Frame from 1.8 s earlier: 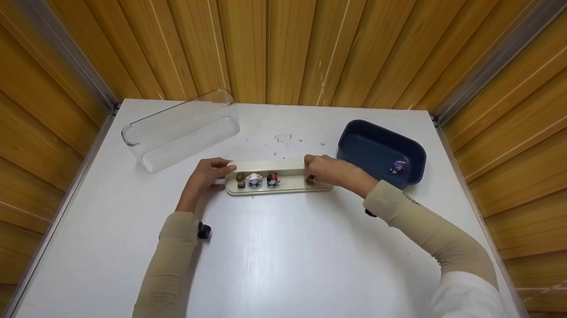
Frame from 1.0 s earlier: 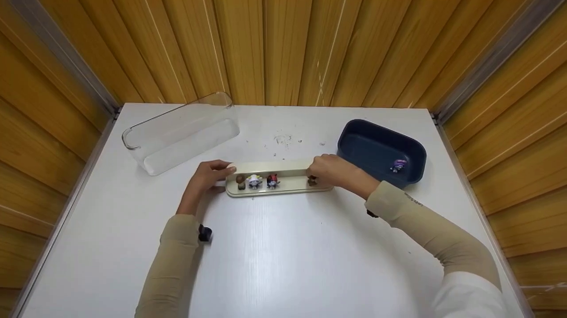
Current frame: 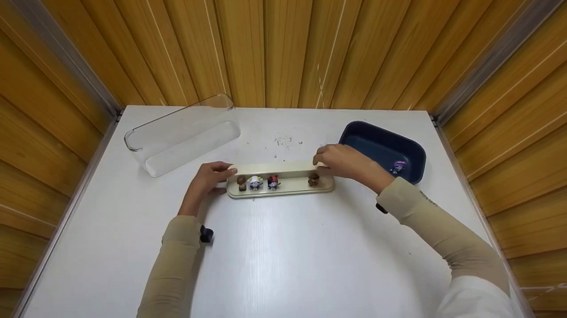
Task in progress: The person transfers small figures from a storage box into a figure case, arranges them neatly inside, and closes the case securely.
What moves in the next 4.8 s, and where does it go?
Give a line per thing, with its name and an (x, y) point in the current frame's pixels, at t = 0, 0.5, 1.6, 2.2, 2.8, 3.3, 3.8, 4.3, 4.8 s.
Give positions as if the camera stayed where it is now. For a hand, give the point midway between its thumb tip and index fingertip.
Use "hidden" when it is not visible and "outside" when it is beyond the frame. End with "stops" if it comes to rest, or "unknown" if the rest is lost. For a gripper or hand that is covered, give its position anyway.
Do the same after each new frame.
right hand: (322, 170) (351, 159) (390, 166) (399, 168) stops

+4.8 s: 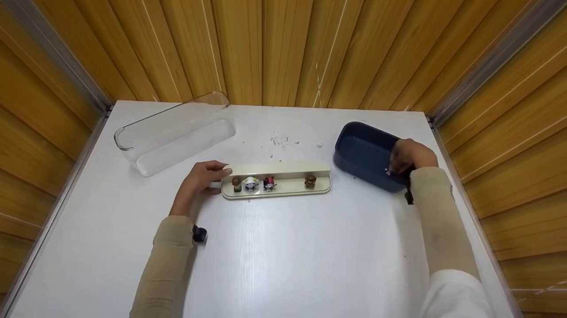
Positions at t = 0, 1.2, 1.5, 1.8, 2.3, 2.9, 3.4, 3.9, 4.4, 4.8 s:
small purple figure: (391, 170) (389, 172) (389, 171) (389, 172) (388, 172) (388, 172) (387, 171) (387, 169) (377, 171) (364, 175)
right hand: (396, 170) (393, 173) (393, 172) (395, 172) (392, 171) (392, 173) (390, 173) (392, 171) (382, 174) (368, 179)

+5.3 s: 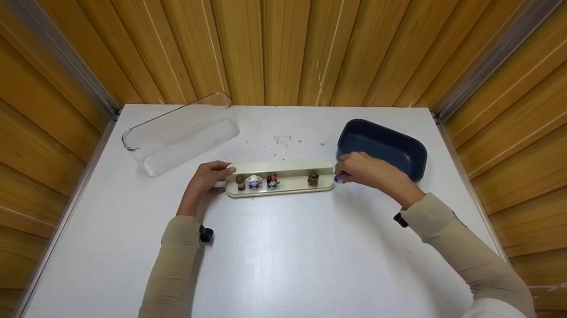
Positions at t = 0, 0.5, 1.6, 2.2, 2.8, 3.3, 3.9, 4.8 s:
small purple figure: (340, 177) (324, 182) (298, 184) (292, 180) (290, 182) (291, 181) stops
right hand: (344, 184) (329, 189) (302, 188) (295, 183) (295, 184) (294, 181) (296, 179) (325, 160)

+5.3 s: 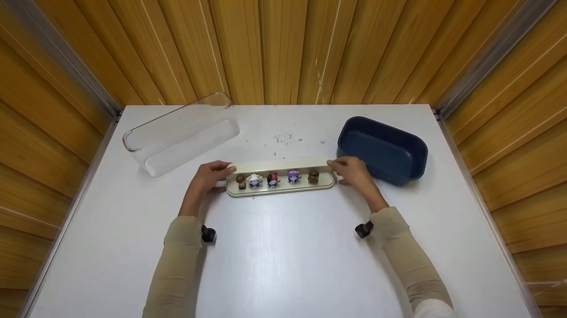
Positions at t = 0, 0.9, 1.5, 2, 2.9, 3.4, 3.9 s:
left hand: (239, 170) (237, 166) (193, 136) (182, 125) (181, 128) (183, 130) (186, 132)

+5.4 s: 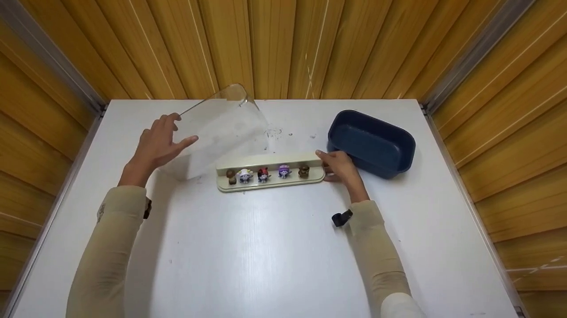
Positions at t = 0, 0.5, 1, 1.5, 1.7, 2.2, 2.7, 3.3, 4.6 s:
clear plastic case cover: (208, 132) (217, 129) (233, 125) (241, 125) (245, 130) (255, 142) (260, 147) (264, 152) (267, 156)
left hand: (194, 131) (195, 131) (203, 133) (211, 134) (218, 136) (237, 143) (244, 145) (253, 148) (260, 150)

